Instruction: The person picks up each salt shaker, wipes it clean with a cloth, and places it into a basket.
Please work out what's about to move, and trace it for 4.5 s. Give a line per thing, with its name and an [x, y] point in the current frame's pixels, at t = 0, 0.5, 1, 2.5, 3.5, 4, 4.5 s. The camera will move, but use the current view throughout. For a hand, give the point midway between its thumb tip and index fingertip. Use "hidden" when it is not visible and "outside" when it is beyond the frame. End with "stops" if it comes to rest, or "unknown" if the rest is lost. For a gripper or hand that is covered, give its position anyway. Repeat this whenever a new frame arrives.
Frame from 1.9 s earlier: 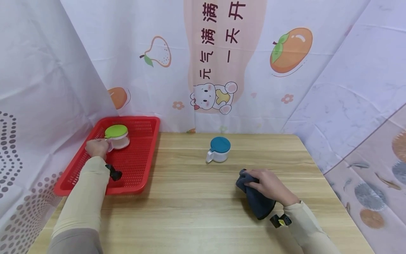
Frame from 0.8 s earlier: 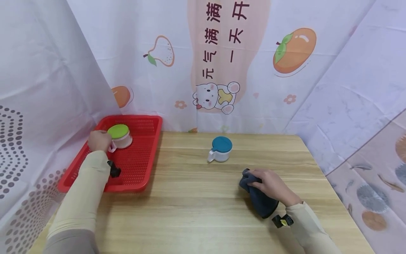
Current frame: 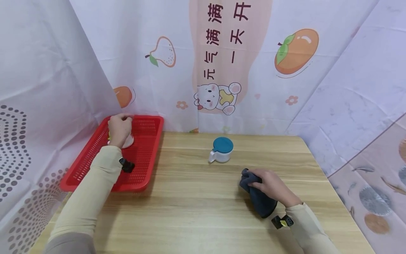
left hand: [126, 115] [142, 115] [152, 120] [193, 142] [205, 152] [210, 153] [213, 153]

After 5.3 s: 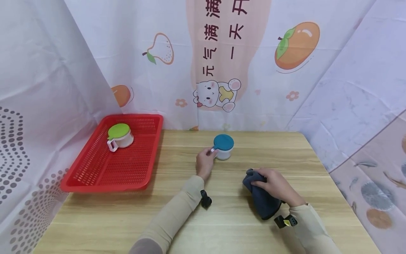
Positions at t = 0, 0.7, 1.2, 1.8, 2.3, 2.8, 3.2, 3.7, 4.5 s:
white salt shaker with blue lid: [223, 147] [222, 148] [219, 147] [219, 152] [216, 160] [212, 167] stops
left hand: [214, 149] [213, 151] [209, 150] [208, 153] [202, 161] [199, 169] [199, 172] [197, 172] [195, 171]

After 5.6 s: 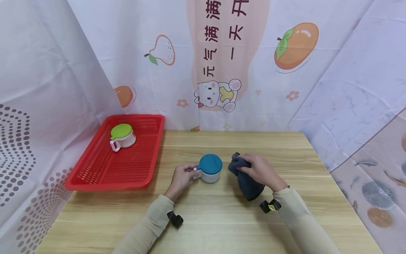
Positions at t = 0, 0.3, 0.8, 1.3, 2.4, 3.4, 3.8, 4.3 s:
dark gray cloth: [246, 179] [241, 183] [236, 189] [227, 195] [212, 205] [212, 204] [213, 207] [228, 199]
right hand: [236, 166] [231, 166] [227, 175] [220, 179] [212, 187] [211, 185] [213, 185] [225, 182]

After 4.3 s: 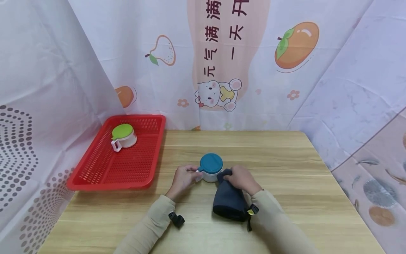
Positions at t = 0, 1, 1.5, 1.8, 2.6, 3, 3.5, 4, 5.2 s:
dark gray cloth: [230, 198] [218, 197] [229, 191] [234, 185] [230, 190] [227, 198] [222, 202] [228, 199] [237, 181]
right hand: [226, 182] [222, 182] [228, 176] [228, 168] [230, 175] [225, 181] [219, 185] [223, 180] [226, 165]

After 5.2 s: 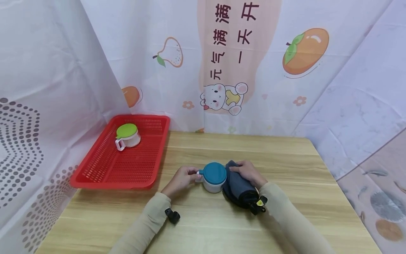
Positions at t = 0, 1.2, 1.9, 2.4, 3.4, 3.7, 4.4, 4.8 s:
dark gray cloth: [239, 186] [239, 183] [244, 192] [238, 193] [239, 183] [237, 179] [228, 170] [228, 169]
right hand: [228, 169] [227, 169] [236, 173] [231, 174] [225, 168] [222, 165] [210, 162] [209, 162]

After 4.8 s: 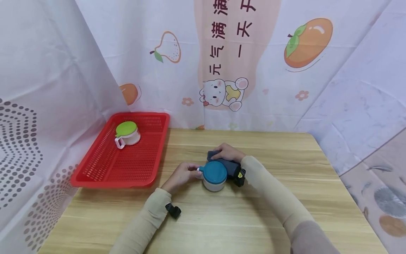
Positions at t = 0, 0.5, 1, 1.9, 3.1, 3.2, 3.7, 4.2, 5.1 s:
dark gray cloth: [228, 166] [235, 172] [239, 178] [240, 182] [228, 166] [227, 165] [224, 164] [226, 165] [233, 171]
right hand: [209, 159] [217, 161] [224, 165] [227, 166] [207, 159] [204, 160] [202, 163] [205, 164] [215, 161]

